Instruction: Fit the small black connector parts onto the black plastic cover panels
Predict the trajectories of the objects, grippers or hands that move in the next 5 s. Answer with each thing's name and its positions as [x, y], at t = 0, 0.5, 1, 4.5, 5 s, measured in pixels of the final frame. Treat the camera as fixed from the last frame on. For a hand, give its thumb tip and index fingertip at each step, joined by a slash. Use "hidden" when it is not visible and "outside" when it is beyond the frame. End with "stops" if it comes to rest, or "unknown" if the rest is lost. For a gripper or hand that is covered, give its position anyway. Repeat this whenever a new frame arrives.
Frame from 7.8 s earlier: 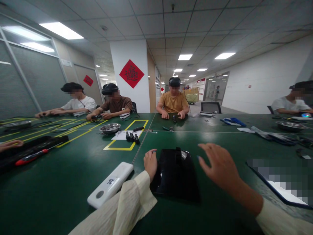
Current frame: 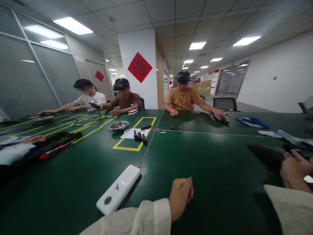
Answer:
black plastic cover panel: hidden hidden [293, 169] hidden [275, 154]
small black connector part: hidden hidden [250, 138] [166, 173] [166, 173]
left hand: [192, 173]/[191, 197] [193, 174]/[192, 198] [196, 180]/[194, 202] outside outside

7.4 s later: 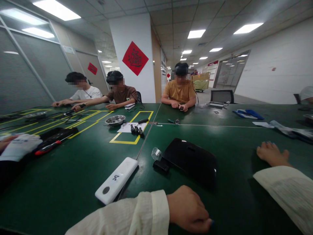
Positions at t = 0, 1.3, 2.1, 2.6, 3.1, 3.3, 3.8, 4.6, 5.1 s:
black plastic cover panel: [191, 161] [191, 161] [193, 162] [198, 162] [204, 174] stops
small black connector part: [162, 165] [162, 165] [167, 162] [167, 156] [185, 169] [187, 171] [218, 140] [199, 140] [196, 142]
left hand: [210, 229]/[195, 221] [209, 223]/[197, 214] [175, 168]/[167, 150] [170, 160]/[164, 147] [189, 179]/[191, 165] [192, 182]/[194, 165] [194, 187]/[199, 177] [201, 212]/[209, 207] [199, 210]/[206, 206]
right hand: [254, 142]/[255, 142] [180, 190]/[171, 180] [190, 176]/[190, 151] [198, 164]/[194, 153] [192, 171]/[185, 158] [194, 170]/[186, 158] [212, 144]/[208, 140] [197, 145]/[199, 141] [195, 143]/[196, 144]

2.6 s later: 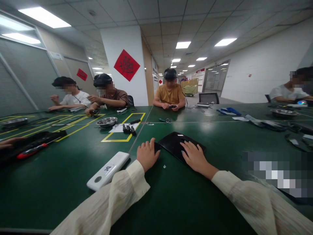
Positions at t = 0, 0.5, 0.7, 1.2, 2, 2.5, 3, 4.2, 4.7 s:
small black connector part: [156, 148] [171, 155] [173, 157] [200, 130] [185, 132] [182, 134] [185, 135] hidden hidden
left hand: [159, 150]/[154, 139] [174, 162]/[175, 150] [177, 164]/[178, 149] [178, 166]/[182, 158] [184, 187]/[191, 182] [183, 186]/[189, 182] [181, 181]/[186, 178] [167, 166]/[158, 166] [169, 159]/[165, 161]
right hand: [183, 152]/[181, 144] [178, 156]/[172, 145] [180, 156]/[173, 146] [195, 134]/[193, 132] [184, 136]/[186, 134] [182, 135]/[182, 136] [183, 133]/[188, 141] unknown

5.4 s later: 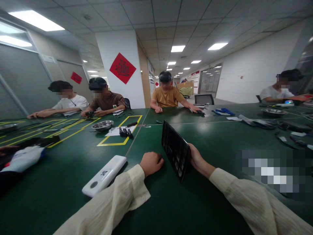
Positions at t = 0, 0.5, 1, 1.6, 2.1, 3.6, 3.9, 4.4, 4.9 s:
black plastic cover panel: [175, 150] [175, 150] [174, 150] [174, 150] [174, 150] [168, 154] [167, 154] stops
left hand: [162, 159]/[158, 164] [164, 159]/[161, 156] [165, 155]/[161, 156] [164, 149]/[162, 153] [162, 147]/[161, 159] [159, 150]/[159, 160] [159, 151]/[158, 161] [160, 150]/[160, 161] [161, 150]/[160, 161]
right hand: [185, 145]/[183, 145] [185, 144]/[183, 144] [185, 145]/[183, 144] [185, 144]/[183, 144] [185, 144]/[183, 144] [179, 151]/[177, 142] [180, 151]/[177, 142] [179, 150]/[177, 142] [179, 148]/[176, 143]

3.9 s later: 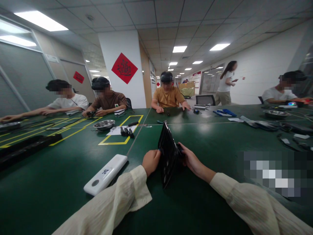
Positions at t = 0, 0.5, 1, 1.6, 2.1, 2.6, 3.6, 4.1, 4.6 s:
left hand: [160, 151]/[159, 161] [161, 150]/[161, 161] [162, 150]/[161, 161] [161, 150]/[160, 160] [162, 150]/[161, 160] [161, 151]/[160, 160] [162, 152]/[160, 160] [163, 151]/[160, 162] [162, 151]/[162, 151]

